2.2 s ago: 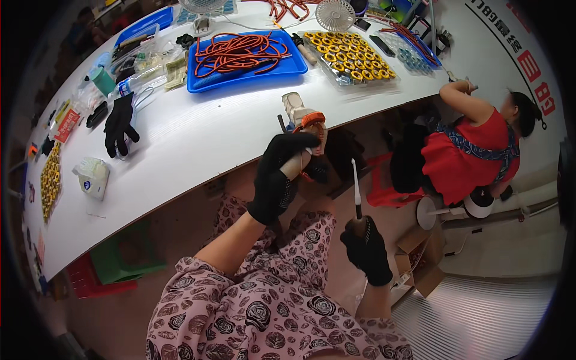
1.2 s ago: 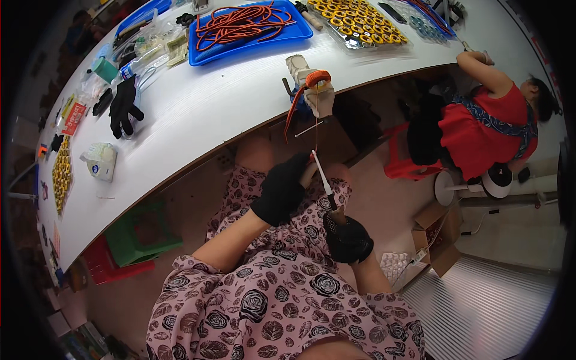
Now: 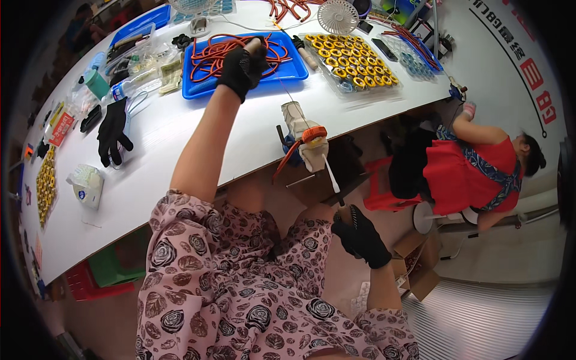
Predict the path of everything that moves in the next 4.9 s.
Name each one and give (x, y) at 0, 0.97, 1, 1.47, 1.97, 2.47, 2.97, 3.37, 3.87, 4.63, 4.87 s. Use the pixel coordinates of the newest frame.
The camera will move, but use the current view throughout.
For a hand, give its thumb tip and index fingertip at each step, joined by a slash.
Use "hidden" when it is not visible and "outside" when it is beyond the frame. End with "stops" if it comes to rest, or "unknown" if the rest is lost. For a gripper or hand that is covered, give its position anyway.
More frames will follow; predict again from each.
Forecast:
wooden-handled hook tool: (338, 193) (331, 163) (327, 161) (362, 272) (372, 187) (329, 166) (379, 317) (345, 226) (338, 224) (351, 244) (370, 275)
coiled copper wire strand: (263, 41) (279, 65) (272, 62) (340, 223) (308, 55) (288, 65) (305, 125) (318, 179) (320, 198) (326, 207) (352, 251)
left hand: (258, 40)/(261, 44) (285, 68)/(291, 66) (282, 68)/(288, 66) (317, 184)/(347, 165) (285, 50)/(287, 42) (298, 78)/(299, 77) (326, 189)/(338, 177) (319, 206)/(308, 180) (325, 209)/(324, 203) (319, 202)/(323, 188) (325, 197)/(351, 186)
right hand: (336, 224)/(338, 217) (331, 193)/(334, 182) (332, 196)/(335, 184) (358, 297)/(361, 289) (356, 228)/(362, 218) (332, 199)/(334, 195) (382, 312)/(376, 318) (337, 251)/(337, 247) (339, 250)/(344, 237) (354, 273)/(360, 260) (369, 299)/(371, 288)

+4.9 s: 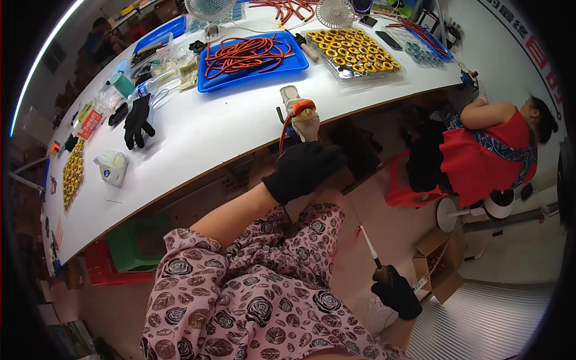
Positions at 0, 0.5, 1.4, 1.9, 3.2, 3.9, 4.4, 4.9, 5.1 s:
wooden-handled hook tool: (376, 258) (380, 202) (329, 168) (389, 185) (376, 164) (337, 201) (375, 159) (313, 139) (314, 154)
coiled copper wire strand: (357, 231) (187, 72) (267, 61) (328, 80) (274, 29) (314, 136) (269, 18) (271, 69) (266, 65)
left hand: (322, 169)/(345, 156) (201, 49)/(219, 23) (277, 64)/(282, 64) (297, 74)/(303, 53) (273, 24)/(278, 16) (284, 108)/(275, 81) (288, 27)/(289, 22) (283, 77)/(283, 76) (278, 73)/(278, 74)
right hand: (374, 285)/(378, 273) (368, 229)/(375, 221) (331, 211)/(330, 199) (363, 208)/(378, 200) (369, 195)/(381, 184) (338, 237)/(336, 230) (352, 200)/(367, 180) (316, 172)/(315, 166) (317, 193)/(315, 185)

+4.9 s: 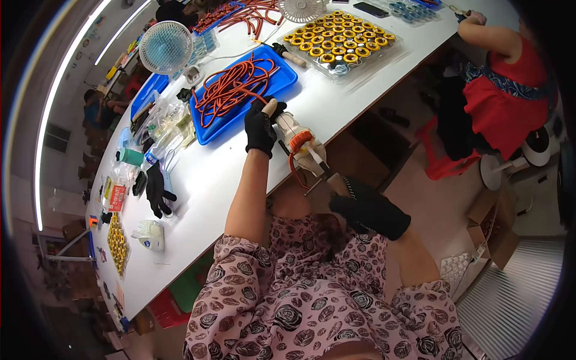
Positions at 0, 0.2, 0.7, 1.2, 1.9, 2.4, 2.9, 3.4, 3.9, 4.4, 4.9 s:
wooden-handled hook tool: (323, 166) (329, 181) (322, 169) (390, 209) (318, 156) (395, 254) (339, 180) (338, 181) (366, 169) (379, 145) (383, 157)
coiled copper wire strand: (258, 97) (251, 95) (258, 98) (373, 108) (287, 77) (376, 191) (256, 67) (274, 100) (379, 102) (313, 143) (244, 163)
left hand: (273, 101)/(274, 99) (267, 98)/(268, 98) (275, 105)/(275, 99) (311, 138)/(322, 117) (277, 87)/(279, 91) (311, 178)/(336, 157) (263, 73)/(265, 71) (275, 108)/(260, 90) (301, 103)/(308, 87) (271, 102)/(263, 84) (252, 121)/(243, 107)
right hand: (335, 202)/(334, 192) (342, 224)/(340, 210) (337, 213)/(337, 208) (396, 238)/(416, 224) (328, 192)/(330, 186) (403, 277)/(396, 280) (348, 224)/(353, 198) (348, 218)/(350, 219) (367, 210)/(383, 187) (374, 186)/(386, 169) (378, 199)/(387, 182)

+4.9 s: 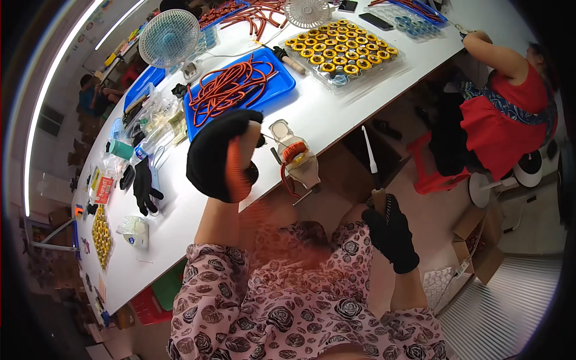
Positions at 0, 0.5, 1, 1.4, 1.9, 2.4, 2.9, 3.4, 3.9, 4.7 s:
wooden-handled hook tool: (374, 174) (353, 192) (313, 178) (373, 262) (340, 197) (354, 188) (368, 193) (307, 171) (305, 167) (308, 172)
coiled copper wire strand: (237, 175) (252, 84) (254, 99) (376, 230) (285, 63) (391, 149) (235, 85) (250, 88) (259, 99) (254, 100)
left hand: (248, 133)/(241, 116) (263, 86)/(264, 90) (275, 108)/(277, 106) (311, 190)/(326, 167) (280, 79)/(281, 76) (358, 123)/(376, 108) (263, 73)/(262, 62) (270, 99)/(270, 98) (273, 111)/(272, 106) (269, 113)/(268, 110)
right hand: (366, 215)/(376, 199) (356, 231)/(361, 213) (322, 219)/(322, 216) (377, 289)/(375, 293) (342, 238)/(350, 218) (354, 230)/(355, 214) (365, 232)/(367, 226) (311, 213)/(311, 208) (311, 206)/(314, 207) (320, 209)/(324, 209)

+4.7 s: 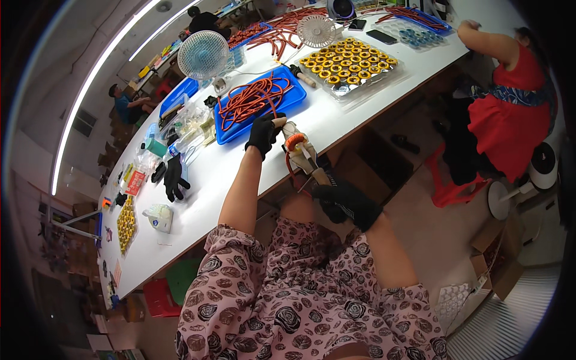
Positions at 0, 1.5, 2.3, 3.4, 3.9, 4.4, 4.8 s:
wooden-handled hook tool: (310, 158) (339, 190) (310, 167) (312, 167) (309, 160) (313, 165) (311, 166)
coiled copper wire strand: (273, 107) (278, 49) (271, 76) (282, 93) (276, 46) (284, 79) (288, 96)
left hand: (285, 118)/(285, 116) (281, 60)/(280, 58) (277, 89)/(277, 92) (287, 103)/(286, 107) (277, 58)/(277, 56) (284, 90)/(285, 94) (288, 110)/(286, 115)
right hand: (319, 190)/(324, 192) (339, 232)/(340, 214) (314, 203)/(314, 205) (314, 199)/(314, 198) (314, 192)/(314, 197) (314, 198)/(317, 202) (311, 201)/(315, 202)

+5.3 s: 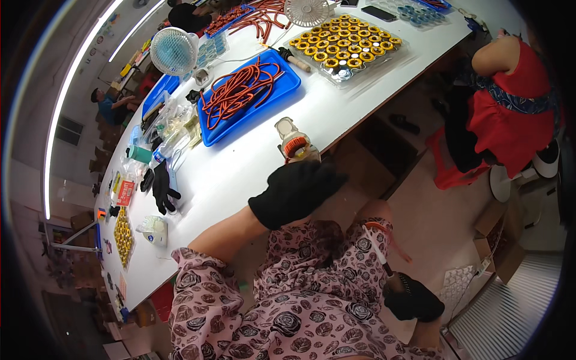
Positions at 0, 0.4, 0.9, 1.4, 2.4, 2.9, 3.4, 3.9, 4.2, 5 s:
wooden-handled hook tool: (384, 264) (361, 182) (339, 192) (344, 192) (315, 179) (381, 276) (377, 189) (312, 179) (312, 189) (336, 232)
coiled copper wire strand: (387, 234) (304, 32) (360, 59) (371, 54) (283, 104) (385, 214) (315, 17) (286, 75) (280, 87) (299, 184)
left hand: (323, 185)/(345, 168) (302, 61)/(298, 53) (324, 58)/(321, 48) (337, 62)/(338, 49) (281, 118)/(280, 115) (312, 185)/(332, 169) (321, 45)/(317, 32) (280, 87)/(280, 93) (276, 102)/(276, 108) (292, 165)/(301, 146)
right hand: (390, 290)/(385, 287) (353, 225)/(366, 206) (337, 241)/(337, 229) (343, 235)/(343, 223) (318, 220)/(319, 221) (387, 303)/(382, 297) (360, 235)/(373, 215) (311, 220)/(312, 220) (314, 229)/(316, 229) (339, 267)/(340, 268)

